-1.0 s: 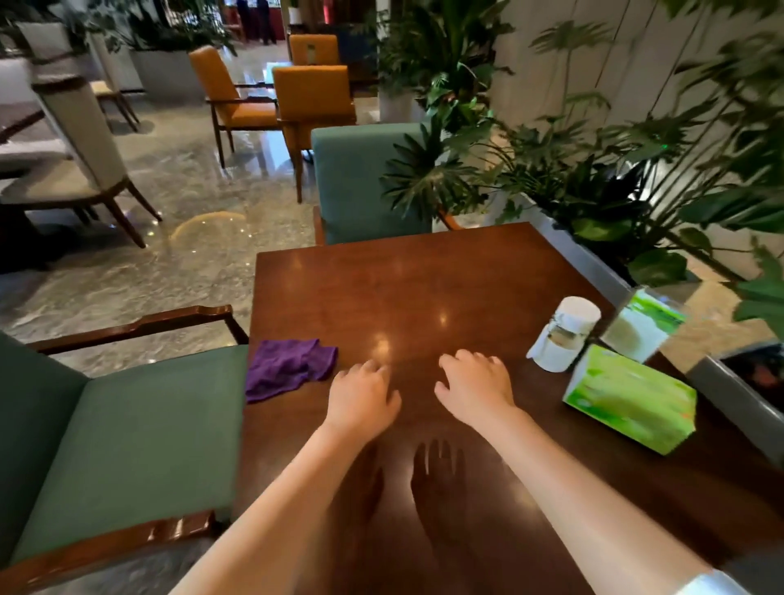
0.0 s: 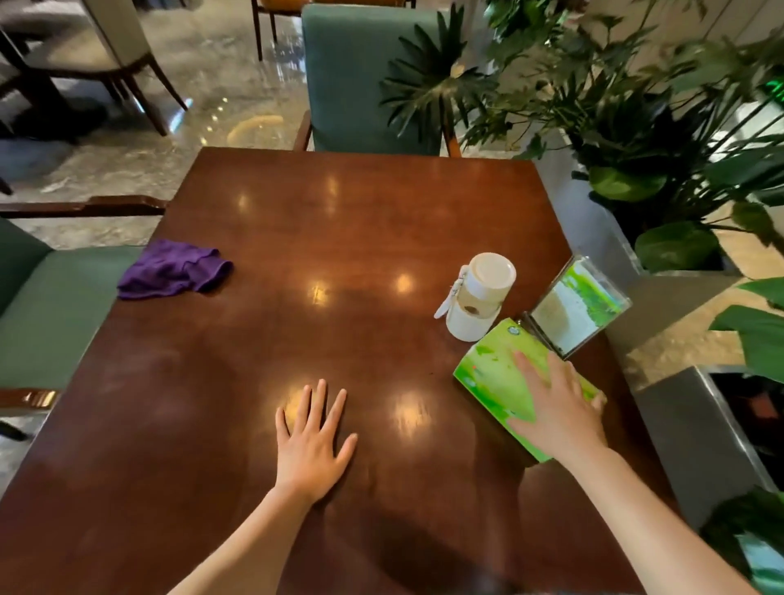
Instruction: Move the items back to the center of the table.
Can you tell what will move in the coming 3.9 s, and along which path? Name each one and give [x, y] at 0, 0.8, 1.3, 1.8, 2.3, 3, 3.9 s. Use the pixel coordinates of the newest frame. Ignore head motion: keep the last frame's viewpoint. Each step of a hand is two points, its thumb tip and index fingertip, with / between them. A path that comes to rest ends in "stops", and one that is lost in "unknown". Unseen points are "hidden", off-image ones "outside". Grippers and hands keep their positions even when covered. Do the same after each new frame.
green tissue pack: [521, 386] [409, 374] [388, 292] [389, 293] [396, 292] stops
white water bottle with strap: [479, 297] [479, 297] [479, 297] [479, 297] [474, 303] [330, 317] [241, 277]
right hand: [505, 413]/[519, 346] [416, 392]/[401, 331] [408, 308]/[382, 267] [411, 306]/[372, 265] [476, 292]/[465, 257] [324, 303]/[301, 257] [229, 268]/[200, 237]

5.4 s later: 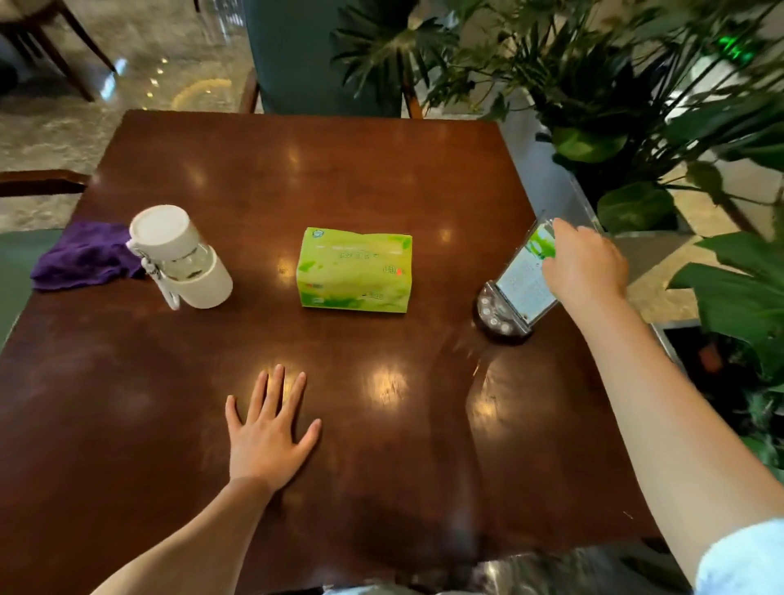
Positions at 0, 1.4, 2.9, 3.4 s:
acrylic table sign with black base: [522, 285] [225, 218] [256, 248] [256, 248]
right hand: [567, 254]/[562, 228] [205, 143]/[172, 131] [324, 277]/[306, 198] [375, 282]/[324, 242]

